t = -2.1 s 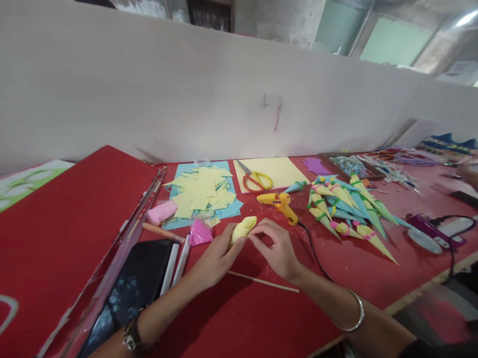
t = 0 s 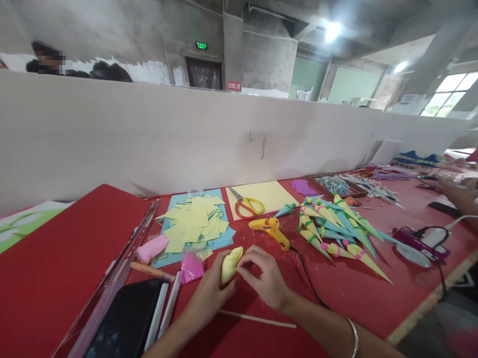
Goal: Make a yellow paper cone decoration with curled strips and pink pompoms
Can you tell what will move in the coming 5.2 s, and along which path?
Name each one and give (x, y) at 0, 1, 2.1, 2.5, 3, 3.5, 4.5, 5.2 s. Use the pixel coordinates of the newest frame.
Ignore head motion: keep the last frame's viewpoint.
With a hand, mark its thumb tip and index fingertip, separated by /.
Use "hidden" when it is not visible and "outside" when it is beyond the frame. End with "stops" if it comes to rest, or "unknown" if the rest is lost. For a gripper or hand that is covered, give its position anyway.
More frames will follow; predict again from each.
yellow paper cone: (231, 265) (235, 258) (237, 254) (235, 257) (234, 260) (233, 263) (235, 260) (234, 258)
left hand: (236, 279)/(239, 255) (232, 274)/(233, 266) (233, 276)/(230, 256) (236, 272)/(232, 261) (236, 270)/(232, 272) (237, 269)/(238, 268) (236, 268)/(237, 265) (232, 262)/(238, 261)
right hand: (239, 268)/(237, 272) (244, 260)/(244, 257) (245, 262)/(247, 254) (243, 258)/(244, 257) (242, 263)/(243, 265) (242, 266)/(245, 272) (243, 262)/(242, 265) (244, 261)/(242, 265)

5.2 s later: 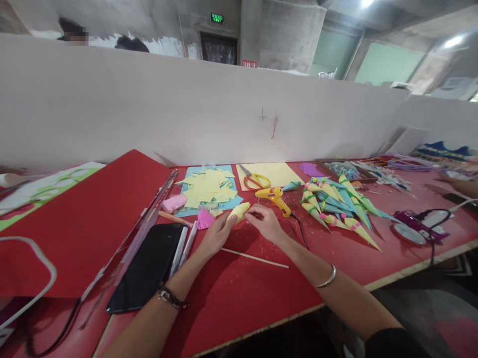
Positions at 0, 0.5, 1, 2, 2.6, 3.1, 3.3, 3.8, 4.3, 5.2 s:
left hand: (236, 215)/(241, 218) (241, 223)/(239, 216) stops

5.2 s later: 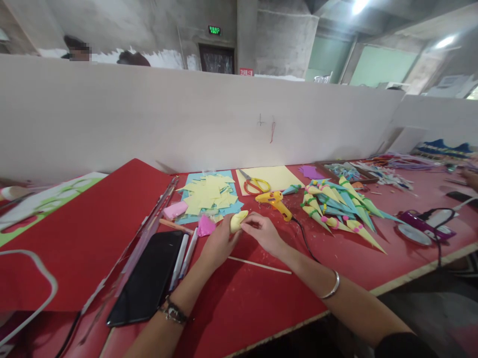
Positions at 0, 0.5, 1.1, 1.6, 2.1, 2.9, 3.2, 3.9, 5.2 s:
yellow paper cone: (238, 221) (236, 217) (235, 224) (239, 229) (241, 231) (246, 223) (247, 221) (244, 211) (246, 208)
left hand: (241, 229)/(239, 218) (241, 223)/(245, 218) (235, 231)/(243, 217) (235, 234)/(241, 214) (237, 238)/(248, 228) (241, 236)/(245, 240) (242, 236)/(241, 243) (242, 233)/(240, 245) (245, 233)/(244, 241)
right hand: (242, 225)/(241, 228) (244, 226)/(239, 224) (241, 234)/(238, 219) (237, 238)/(235, 226) (234, 242)/(233, 225) (236, 237)/(236, 231) (237, 234)/(235, 228) (238, 231)/(236, 231) (241, 227)/(240, 231)

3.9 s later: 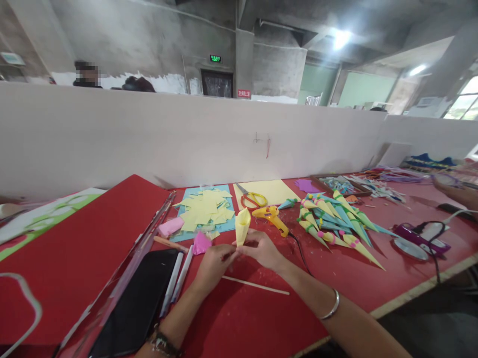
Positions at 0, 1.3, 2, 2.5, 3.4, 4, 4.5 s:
yellow paper cone: (242, 227) (244, 224) (228, 248) (237, 258) (241, 261) (245, 248) (245, 248)
left hand: (240, 251)/(238, 263) (243, 251)/(242, 259) (241, 252)/(239, 236) (249, 259)/(246, 249) (258, 270)/(256, 255) (241, 247)/(257, 236) (256, 257)/(257, 245)
right hand: (236, 248)/(234, 248) (239, 244)/(238, 248) (235, 256)/(235, 253) (236, 259)/(237, 255) (231, 261)/(231, 255) (234, 256)/(235, 251) (238, 250)/(242, 250)

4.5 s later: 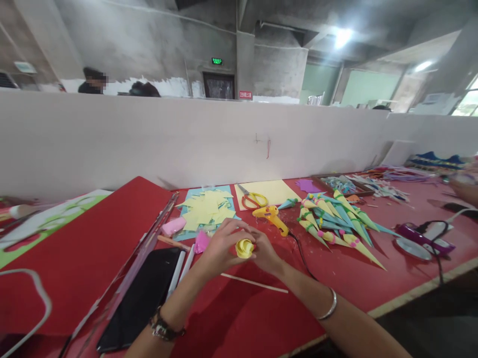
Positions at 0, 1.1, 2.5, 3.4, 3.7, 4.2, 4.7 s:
yellow paper cone: (244, 248) (218, 239) (219, 233) (234, 231) (235, 236) (237, 242) (237, 242)
bag of bright pink clay: (202, 242) (202, 242) (202, 242) (212, 237) (214, 236) (222, 247) (231, 253)
left hand: (255, 256)/(255, 245) (225, 224)/(223, 218) (236, 229)/(232, 234) (210, 234)/(212, 221) (216, 240)/(220, 219) (230, 252)/(228, 230) (237, 261)/(240, 228)
right hand: (237, 249)/(241, 249) (231, 262)/(235, 270) (236, 253)/(240, 269) (240, 250)/(244, 260) (242, 252)/(247, 262) (239, 247)/(248, 261) (234, 257)/(230, 256)

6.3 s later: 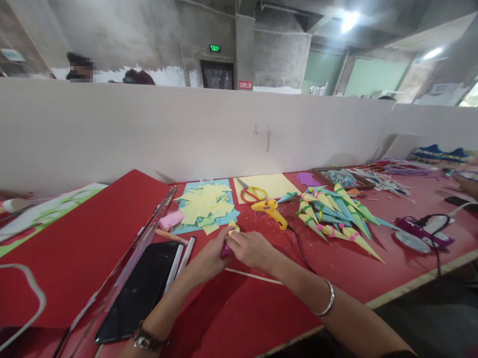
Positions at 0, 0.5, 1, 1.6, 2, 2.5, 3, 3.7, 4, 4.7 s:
yellow paper cone: (233, 229) (233, 229) (233, 229) (233, 229) hidden hidden hidden hidden hidden (237, 242)
bag of bright pink clay: (226, 249) (233, 243) (222, 235) (207, 242) (192, 249) stops
small piece of pink clay: hidden hidden (240, 226) (244, 232) hidden hidden hidden hidden hidden (252, 211)
left hand: (229, 255)/(239, 229) (229, 249)/(240, 230) (220, 237)/(225, 221) (224, 245)/(219, 219) (211, 209)/(237, 198) (205, 221)/(231, 205) (200, 221)/(231, 207) (212, 214)/(236, 207) (206, 217)/(235, 207) (242, 226)/(228, 213)
right hand: (234, 247)/(228, 247) (234, 247)/(233, 244) (242, 223)/(233, 225) (241, 227)/(236, 234) (219, 263)/(210, 232) (197, 298)/(199, 237) (196, 276)/(203, 221) (204, 257)/(207, 214) (200, 277)/(200, 228) (251, 210)/(249, 212)

